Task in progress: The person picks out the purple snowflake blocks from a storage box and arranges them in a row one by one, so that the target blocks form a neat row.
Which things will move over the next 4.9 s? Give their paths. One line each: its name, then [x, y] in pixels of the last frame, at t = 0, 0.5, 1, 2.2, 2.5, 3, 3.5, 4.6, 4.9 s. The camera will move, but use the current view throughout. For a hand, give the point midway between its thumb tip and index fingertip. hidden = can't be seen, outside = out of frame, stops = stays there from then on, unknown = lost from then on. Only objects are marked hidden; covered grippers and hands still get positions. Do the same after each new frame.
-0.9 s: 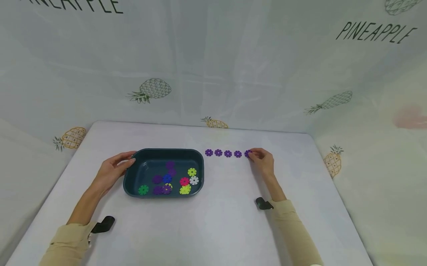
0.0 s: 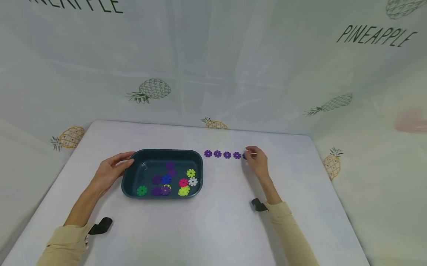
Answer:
purple snowflake block: [165, 191] [165, 191] [165, 191] [165, 191] [165, 191] [164, 190] [163, 189] [172, 167] [181, 163]
right hand: [248, 151] [235, 149] [215, 149] [166, 174] [162, 184] [161, 193] [163, 191] [171, 169] [182, 164]

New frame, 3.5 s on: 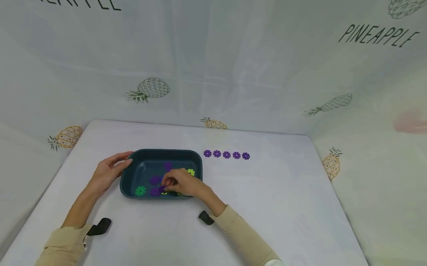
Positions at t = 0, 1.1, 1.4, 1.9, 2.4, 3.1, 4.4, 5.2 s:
purple snowflake block: [162, 189] [171, 168] [181, 163] [201, 153] [221, 153] [241, 154] [256, 157] hidden
right hand: [162, 191] [170, 169] [181, 164] [203, 153] [223, 153] [244, 155] [261, 156] [256, 155]

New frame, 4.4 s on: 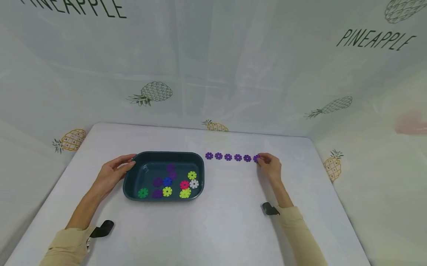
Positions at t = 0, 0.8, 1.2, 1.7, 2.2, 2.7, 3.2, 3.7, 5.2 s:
right hand: [262, 158] [257, 157] [244, 155] [225, 152] [208, 151] [193, 156] [174, 167] [159, 178] [156, 193]

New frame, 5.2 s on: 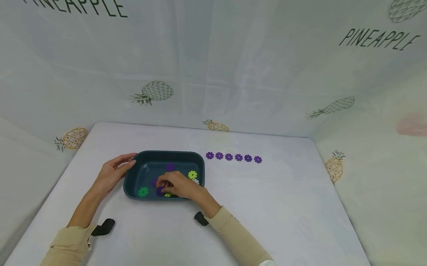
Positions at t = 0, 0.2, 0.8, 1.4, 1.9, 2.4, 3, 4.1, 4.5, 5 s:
purple snowflake block: [160, 191] [163, 190] [173, 179] [186, 165] [201, 158] [217, 155] [238, 154] [262, 158] [266, 160] [267, 160]
right hand: [157, 192] [160, 190] [171, 180] [186, 166] [203, 157] [220, 155] [240, 156] [266, 159] [272, 160] [272, 159]

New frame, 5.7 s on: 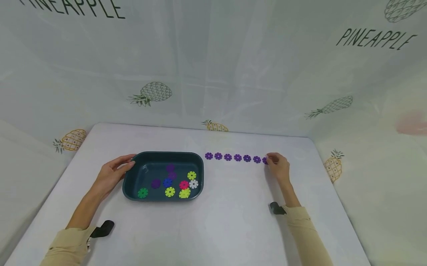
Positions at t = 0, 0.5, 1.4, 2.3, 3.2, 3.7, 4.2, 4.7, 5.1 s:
right hand: [271, 158] [261, 154] [229, 149] [197, 151] [174, 166] [171, 173] [169, 178] [172, 175] [172, 171]

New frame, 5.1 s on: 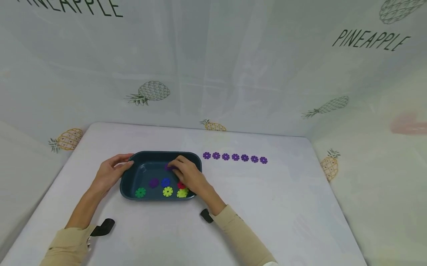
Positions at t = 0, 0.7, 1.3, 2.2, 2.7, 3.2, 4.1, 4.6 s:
purple snowflake block: [172, 168] [176, 155] [198, 150] [234, 147] [247, 150] [261, 153] [273, 160] [273, 161]
right hand: [170, 170] [177, 156] [199, 150] [236, 148] [251, 150] [266, 153] [279, 159] [278, 161]

